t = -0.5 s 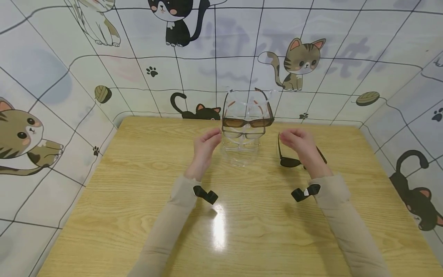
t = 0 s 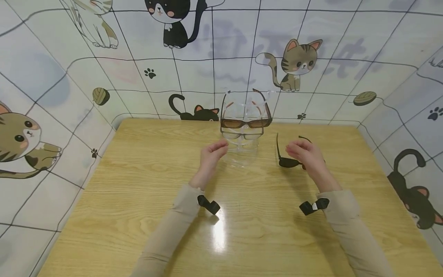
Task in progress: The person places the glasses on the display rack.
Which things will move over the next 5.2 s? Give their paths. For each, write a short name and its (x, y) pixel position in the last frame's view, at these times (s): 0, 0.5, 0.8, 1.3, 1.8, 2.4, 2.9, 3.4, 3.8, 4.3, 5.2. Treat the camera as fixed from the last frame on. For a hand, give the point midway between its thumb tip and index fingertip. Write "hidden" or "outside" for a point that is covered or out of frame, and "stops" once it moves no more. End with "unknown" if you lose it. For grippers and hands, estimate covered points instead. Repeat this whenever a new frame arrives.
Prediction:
black sunglasses: (298, 162) (298, 162) (298, 162) (298, 162) (298, 162) (298, 162) (302, 164) (304, 164) (310, 164) (315, 162) (325, 154)
left hand: (230, 145) (241, 154) (250, 155) (267, 155) (276, 156) (283, 154) (284, 154) (284, 153) (290, 151) (294, 148) (299, 137)
right hand: (292, 145) (306, 155) (315, 157) (329, 159) (334, 159) (332, 157) (328, 159) (332, 160) (341, 162) (349, 160) (363, 151)

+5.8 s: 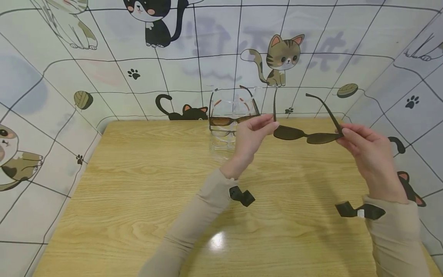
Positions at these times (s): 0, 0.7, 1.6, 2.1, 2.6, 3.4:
black sunglasses: (306, 135) (282, 120) (243, 106) (238, 104) stops
left hand: (278, 120) (253, 106) (215, 94) stops
right hand: (343, 128) (317, 110) (274, 94) (268, 92) stops

